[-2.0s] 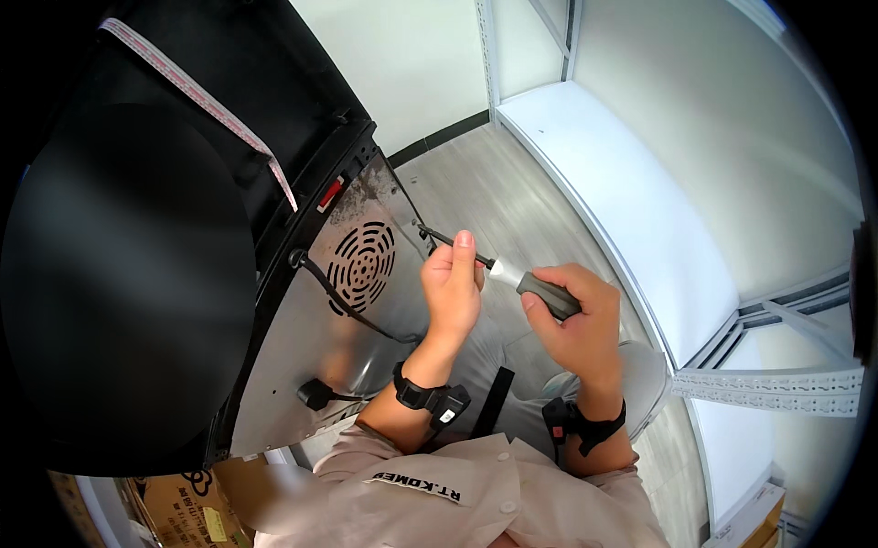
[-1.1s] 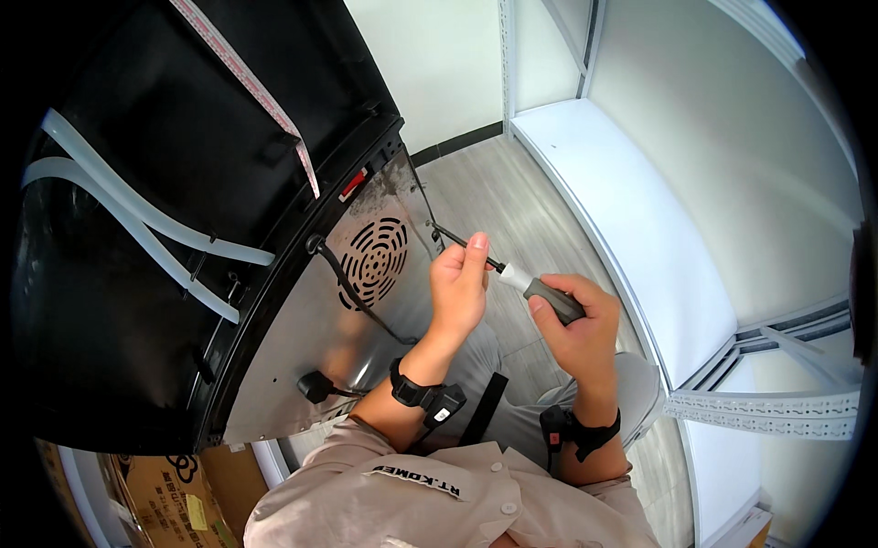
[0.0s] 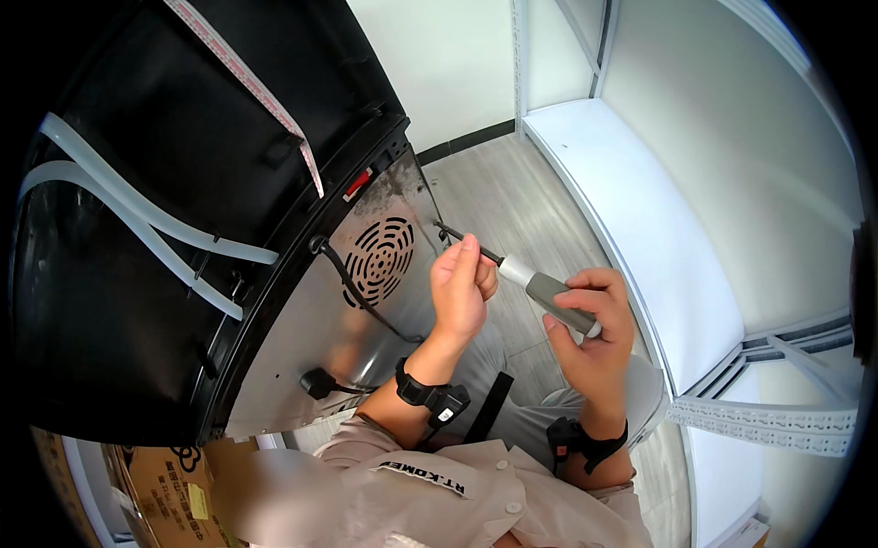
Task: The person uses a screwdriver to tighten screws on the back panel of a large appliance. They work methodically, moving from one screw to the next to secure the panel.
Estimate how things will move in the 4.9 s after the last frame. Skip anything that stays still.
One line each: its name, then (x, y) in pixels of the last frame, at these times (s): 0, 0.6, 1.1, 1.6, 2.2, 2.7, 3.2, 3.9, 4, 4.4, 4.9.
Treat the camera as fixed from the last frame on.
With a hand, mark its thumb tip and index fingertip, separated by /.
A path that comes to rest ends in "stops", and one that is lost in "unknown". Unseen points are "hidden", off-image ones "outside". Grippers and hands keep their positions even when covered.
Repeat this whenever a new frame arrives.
gray and white screwdriver: (519, 273) (535, 266) (520, 272) (526, 267) (528, 267) (534, 263) (531, 266) (526, 266) (525, 267) stops
left hand: (464, 237)/(483, 266) (485, 230)/(509, 249) (479, 230)/(501, 256) (480, 232)/(489, 265) (477, 241)/(500, 253) (436, 228)/(465, 214) (434, 225)/(455, 209) (434, 228)/(454, 215) (432, 227)/(454, 214) (433, 221)/(454, 213) (429, 227)/(452, 218)
right hand: (556, 312)/(566, 293) (568, 296)/(595, 257) (556, 310)/(571, 282) (567, 304)/(585, 272) (566, 293)/(586, 267) (566, 292)/(590, 260) (562, 300)/(587, 263) (564, 303)/(578, 275) (564, 303)/(581, 274) (559, 304)/(570, 278) (554, 315)/(573, 288)

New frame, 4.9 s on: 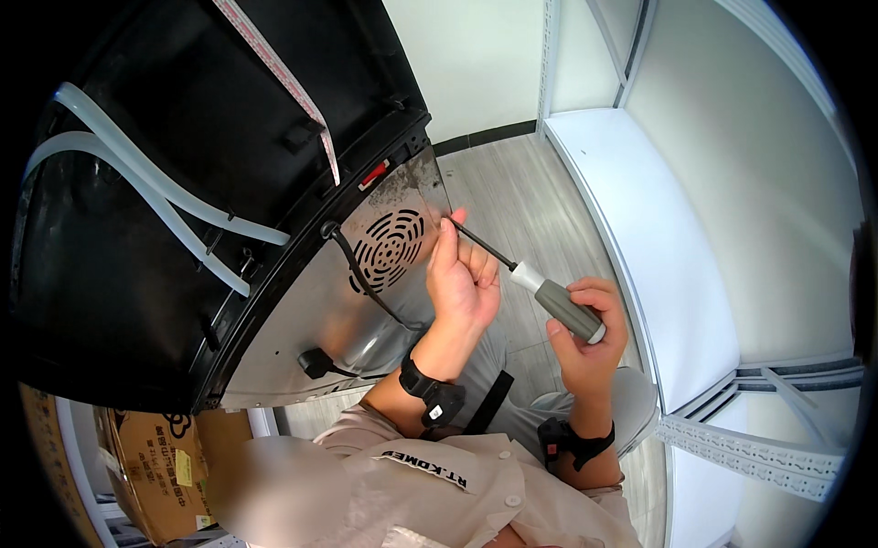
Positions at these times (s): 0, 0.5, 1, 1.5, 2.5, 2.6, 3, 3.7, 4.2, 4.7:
gray and white screwdriver: (528, 278) (553, 301) (571, 300) (525, 288) (520, 280) stops
left hand: (440, 221)/(464, 214) (457, 239)/(470, 244) (469, 238)/(477, 266) (458, 236)/(482, 240) (460, 231)/(476, 235) (459, 232)/(478, 235) (456, 231)/(477, 243) (451, 233)/(480, 230) (438, 229)/(473, 228) (439, 231)/(468, 226)
right hand: (553, 322)/(575, 298) (580, 341)/(608, 314) (598, 337)/(628, 323) (550, 323)/(578, 310) (547, 312)/(572, 298) (548, 309)/(572, 298) (538, 313)/(563, 304) (544, 310)/(570, 285) stops

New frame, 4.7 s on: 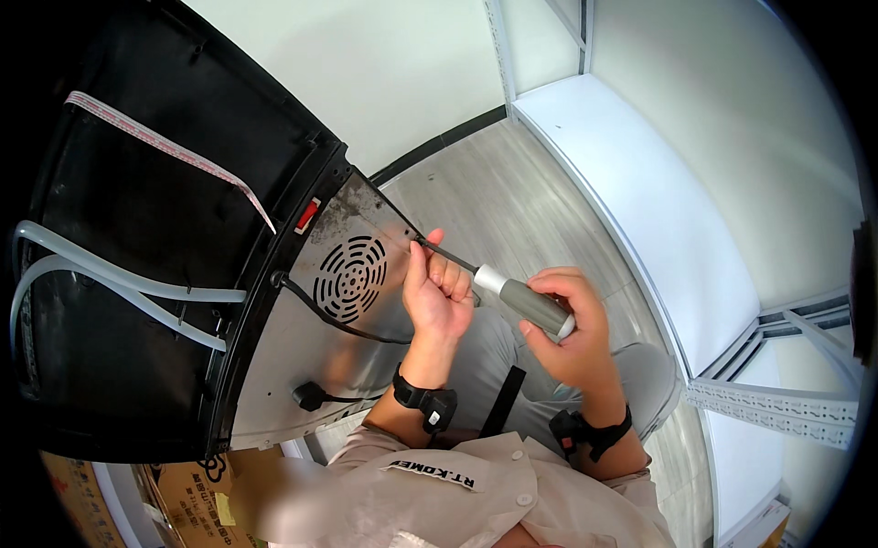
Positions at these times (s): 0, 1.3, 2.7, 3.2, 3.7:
left hand: (411, 244)/(437, 234) (413, 239)/(429, 231) (435, 239)/(443, 256) (432, 245)/(447, 241) (416, 244)/(432, 232)

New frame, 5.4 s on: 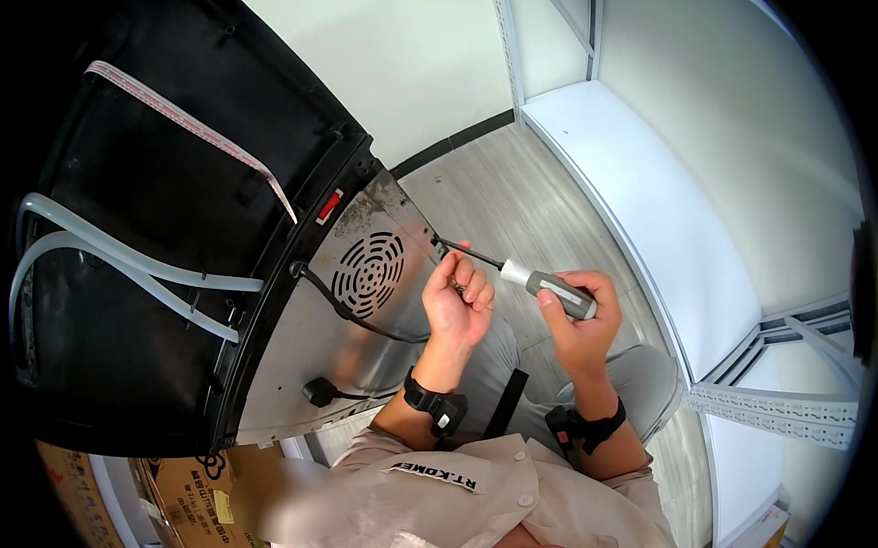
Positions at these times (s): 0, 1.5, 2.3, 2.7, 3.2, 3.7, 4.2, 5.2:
right hand: (545, 293)/(567, 281) (541, 315)/(548, 293) (542, 314)/(555, 286) (543, 310)/(557, 285) (547, 305)/(558, 282) (558, 293)/(553, 284) (546, 305)/(552, 286) (553, 303)/(558, 280)

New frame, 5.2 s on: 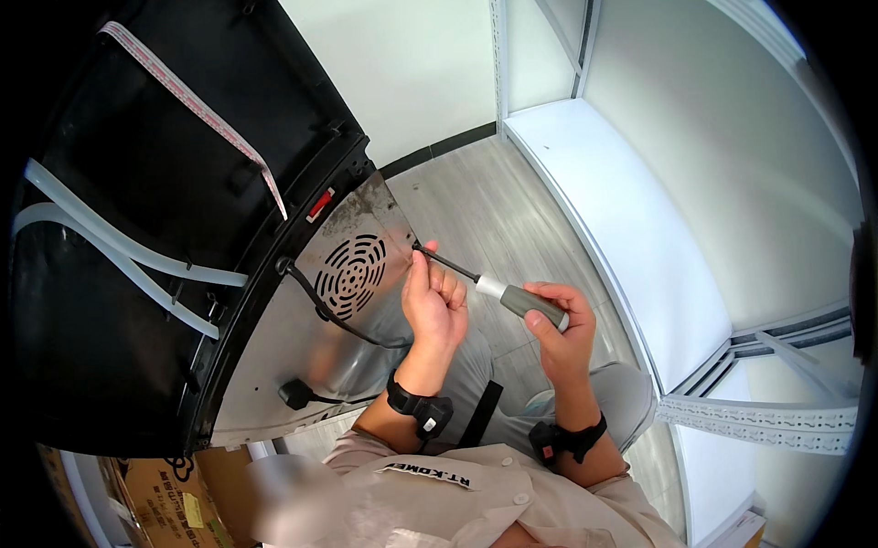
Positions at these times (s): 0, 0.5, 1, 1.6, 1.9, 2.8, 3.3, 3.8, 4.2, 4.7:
gray and white screwdriver: (491, 288) (493, 283) (495, 281) (495, 283) (491, 287) (491, 285) (491, 283) (492, 284) (500, 289) (525, 294)
left hand: (414, 254)/(435, 248) (423, 246)/(441, 253) (418, 248)/(437, 242) (414, 249)/(434, 237) (414, 248)/(434, 234) (415, 248)/(432, 236) (412, 247)/(434, 241) (413, 246)/(433, 244) (422, 252)/(439, 248) (429, 261)/(449, 264)
right hand: (531, 313)/(536, 291) (530, 308)/(547, 277) (530, 313)/(547, 287) (530, 316)/(547, 294) (527, 322)/(539, 309) (528, 312)/(538, 289) (526, 319)/(538, 297) (532, 324)/(536, 290) (541, 327)/(546, 298) (572, 320)/(577, 297)

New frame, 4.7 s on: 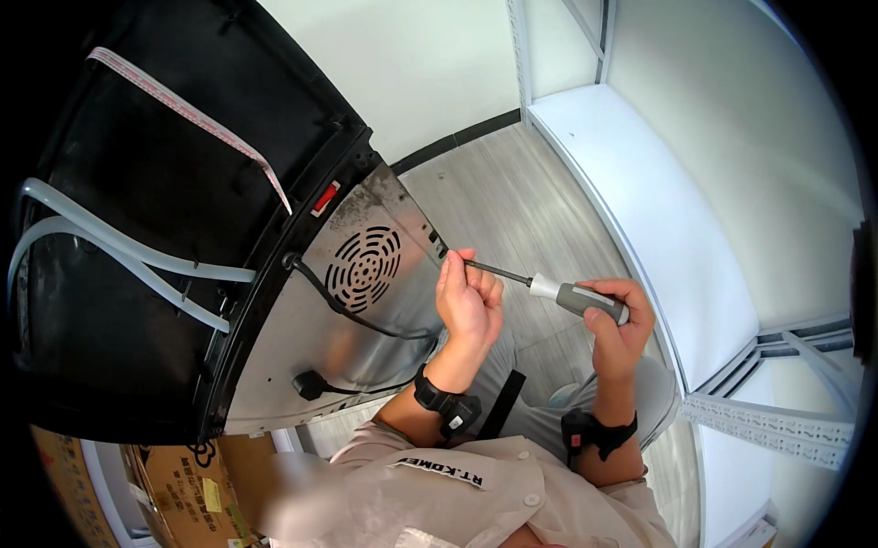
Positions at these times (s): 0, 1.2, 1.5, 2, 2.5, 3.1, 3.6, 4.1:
gray and white screwdriver: (545, 286) (522, 284) (515, 282) (515, 286) (507, 299) (521, 287) (518, 297) (521, 296)
right hand: (593, 315)/(599, 290) (566, 304)/(571, 294) (559, 302)/(563, 292) (551, 306)/(555, 298) (549, 298)/(538, 304) (565, 294)/(564, 285) (552, 300)/(544, 306) (554, 300)/(550, 304)

